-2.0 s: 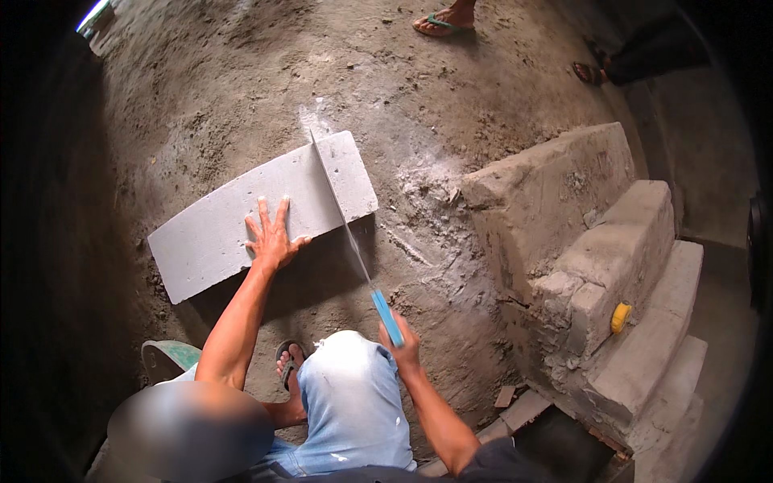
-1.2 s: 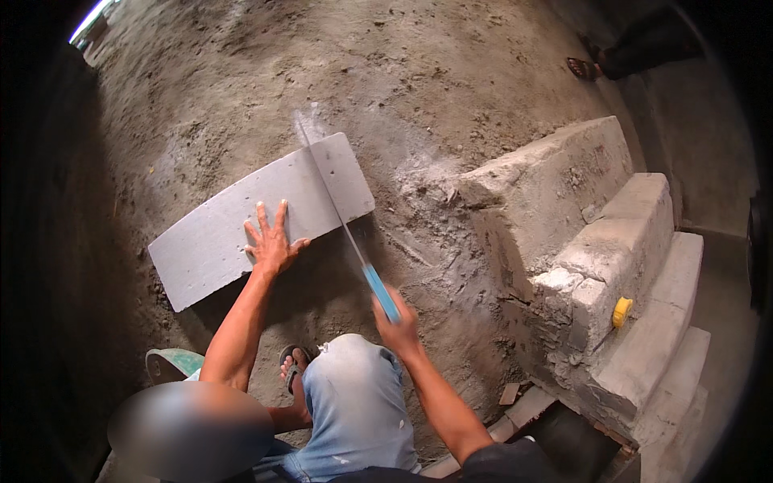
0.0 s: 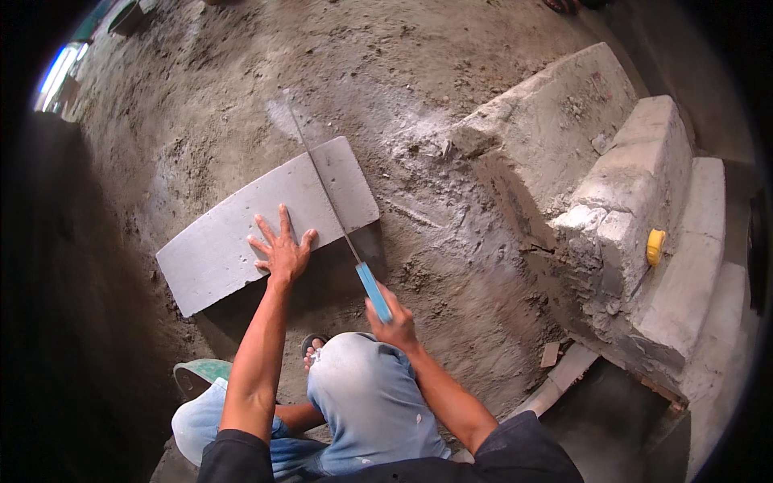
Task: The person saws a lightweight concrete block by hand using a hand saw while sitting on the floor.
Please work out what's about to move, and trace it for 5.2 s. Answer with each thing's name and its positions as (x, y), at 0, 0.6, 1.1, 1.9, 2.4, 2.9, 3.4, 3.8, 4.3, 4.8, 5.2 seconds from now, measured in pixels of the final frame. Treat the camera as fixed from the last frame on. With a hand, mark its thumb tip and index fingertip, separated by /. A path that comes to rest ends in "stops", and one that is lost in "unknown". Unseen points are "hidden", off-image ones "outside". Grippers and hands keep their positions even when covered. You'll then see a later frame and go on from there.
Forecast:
hand saw with blue handle: (339, 221) (340, 220) (339, 221) (341, 232) (343, 231) (339, 223) (361, 274) (346, 236) (336, 202) (357, 251) (361, 254)
left hand: (315, 235)/(283, 208) (328, 251)/(287, 212) (327, 251)/(286, 212) unknown
right hand: (370, 304)/(379, 284) (370, 306)/(379, 286) (369, 304)/(377, 284) (371, 310)/(381, 290) (377, 315)/(384, 296) (372, 305)/(379, 286) (382, 325)/(390, 306) (379, 302)/(386, 285) (371, 278)/(378, 258) (383, 306)/(388, 289) (388, 309)/(393, 293)

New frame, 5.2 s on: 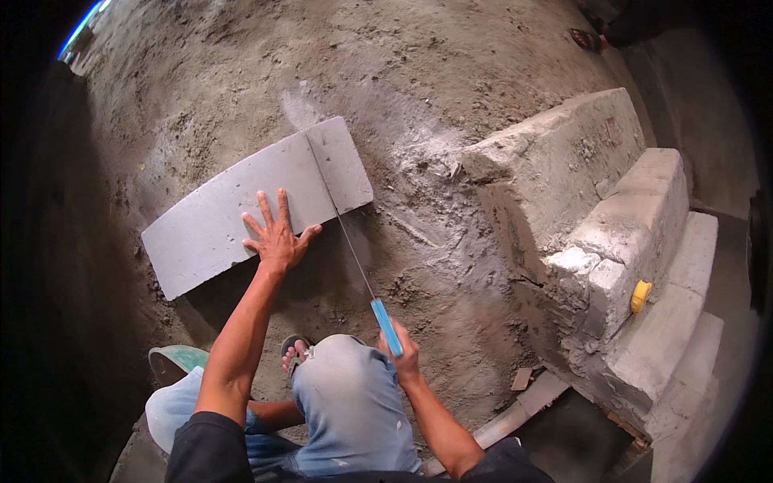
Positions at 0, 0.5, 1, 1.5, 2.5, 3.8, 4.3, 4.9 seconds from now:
hand saw with blue handle: (359, 263) (349, 232) (343, 212) (352, 244) (342, 207) (363, 264) (350, 238) (353, 247)
right hand: (378, 321)/(385, 306) (373, 299)/(380, 283) (370, 283)/(377, 264) (371, 302)/(380, 283) (365, 273)/(373, 257) (380, 319)/(387, 302) (376, 305)/(383, 289) (373, 304)/(380, 288)

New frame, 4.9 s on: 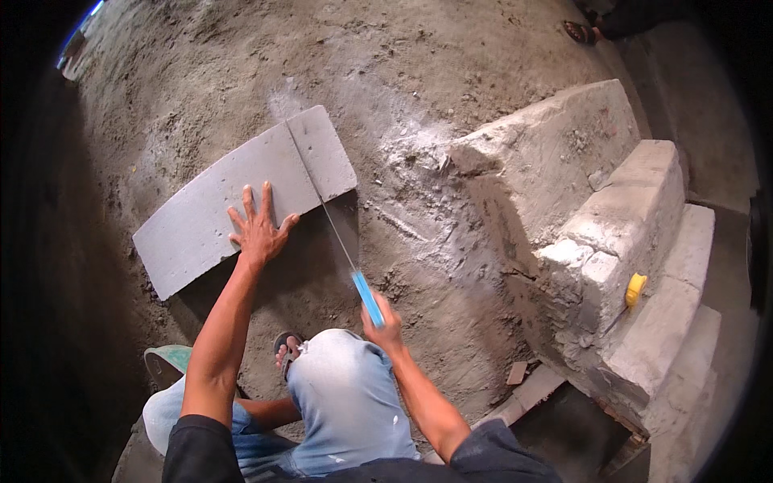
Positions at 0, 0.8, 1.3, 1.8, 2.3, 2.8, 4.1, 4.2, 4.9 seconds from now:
hand saw with blue handle: (341, 242) (379, 301) (436, 302) (436, 307) (435, 305) (428, 326) (427, 327) (427, 327) (420, 325)
small cut piece of concrete block: hidden (325, 146) (329, 154) (357, 179) (306, 150) (279, 163) (280, 165) (280, 165) (287, 169)
right hand: (362, 300)/(369, 282) (416, 391)/(425, 378) (434, 411)/(442, 402) (430, 414)/(436, 406) (429, 407)/(433, 398) (422, 404)/(429, 396) (424, 404)/(428, 398) (424, 404)/(429, 398) (415, 403)/(422, 395)

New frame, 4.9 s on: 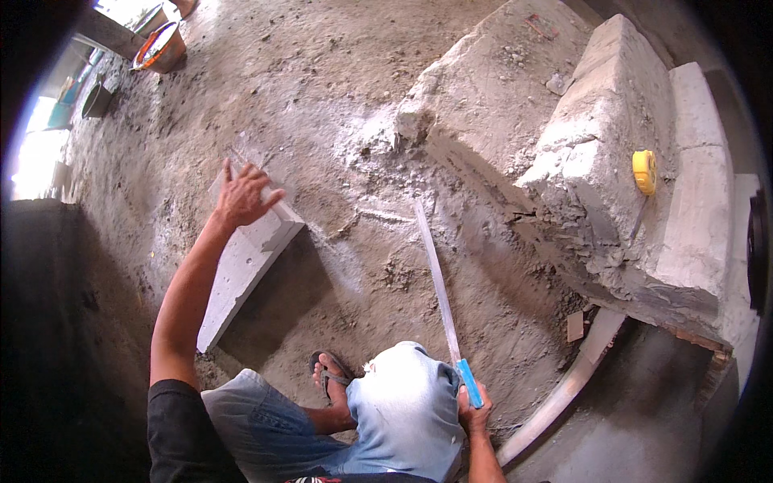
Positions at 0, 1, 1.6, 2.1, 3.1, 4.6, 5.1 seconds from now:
hand saw with blue handle: (444, 308) (426, 213) (231, 250) (252, 237) (267, 245) (295, 308) (242, 305)
small cut piece of concrete block: (262, 214) (262, 214) (253, 199) (262, 200) (262, 200) (269, 192) (264, 192)
left hand: (281, 186)/(265, 171) (180, 133)/(172, 126) (316, 215)/(271, 187) (318, 220)/(276, 198) (323, 236)/(279, 200) (298, 221)/(306, 179) (287, 232)/(304, 199)
right hand: (462, 390)/(469, 380) (483, 314)/(494, 292) (288, 311)/(285, 287) (306, 306)/(304, 285) (312, 309)/(314, 290) (320, 308)/(323, 287) (320, 306)/(323, 283)

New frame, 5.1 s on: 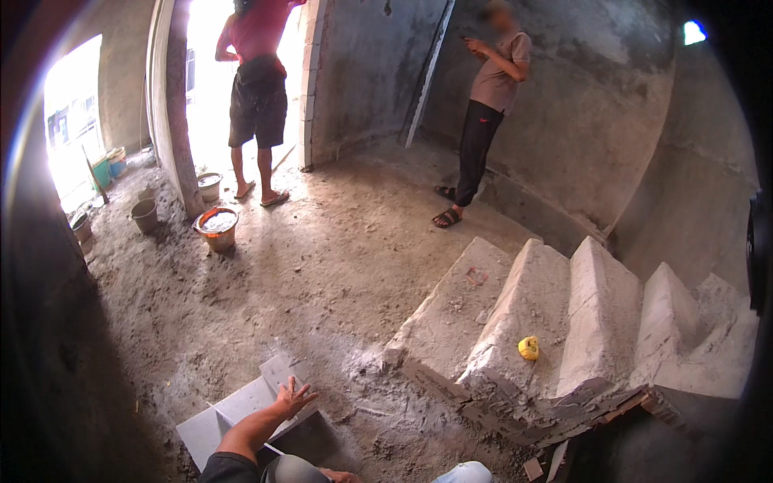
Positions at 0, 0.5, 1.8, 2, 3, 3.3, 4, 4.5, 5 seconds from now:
hand saw with blue handle: (268, 447) (309, 467) (311, 398) (291, 375) (284, 395) (280, 391) (280, 390) (292, 406) (287, 399)
small cut piece of concrete block: (285, 383) (295, 325) (317, 343) stops
left hand: (299, 414)/(315, 395) (318, 347)/(329, 339) (247, 470)/(237, 438) (248, 466)/(237, 435) unknown
right hand: (331, 456)/(333, 444) (331, 458)/(334, 447) (341, 436)/(347, 427) (323, 405)/(328, 396) (312, 423)/(315, 414) (310, 420)/(314, 413) (310, 420)/(314, 414) (322, 439)/(324, 430) (320, 432)/(322, 429)

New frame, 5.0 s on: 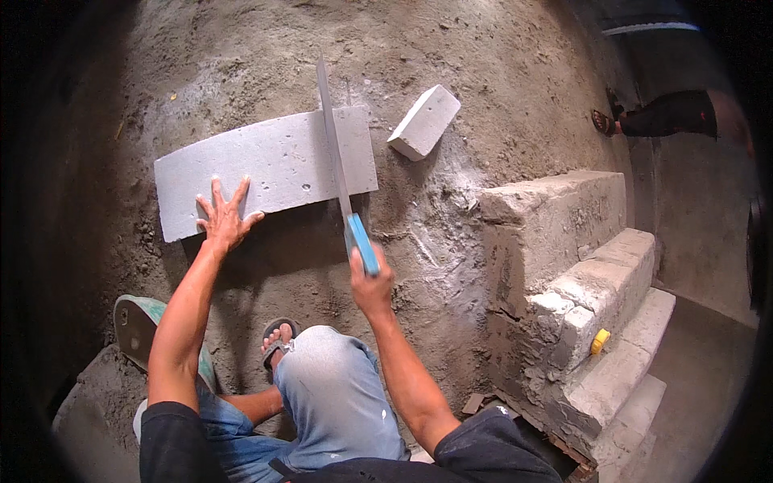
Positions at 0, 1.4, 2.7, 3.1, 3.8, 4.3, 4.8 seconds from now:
hand saw with blue handle: (339, 175) (345, 195) (339, 189) (342, 208) (342, 212) (338, 154) (336, 172)
right hand: (356, 251)/(360, 245) (359, 264)/(367, 251) (353, 265)/(361, 253) (358, 286)/(364, 277) (357, 286)/(364, 271) (353, 221)/(359, 212) (348, 244)/(360, 229)

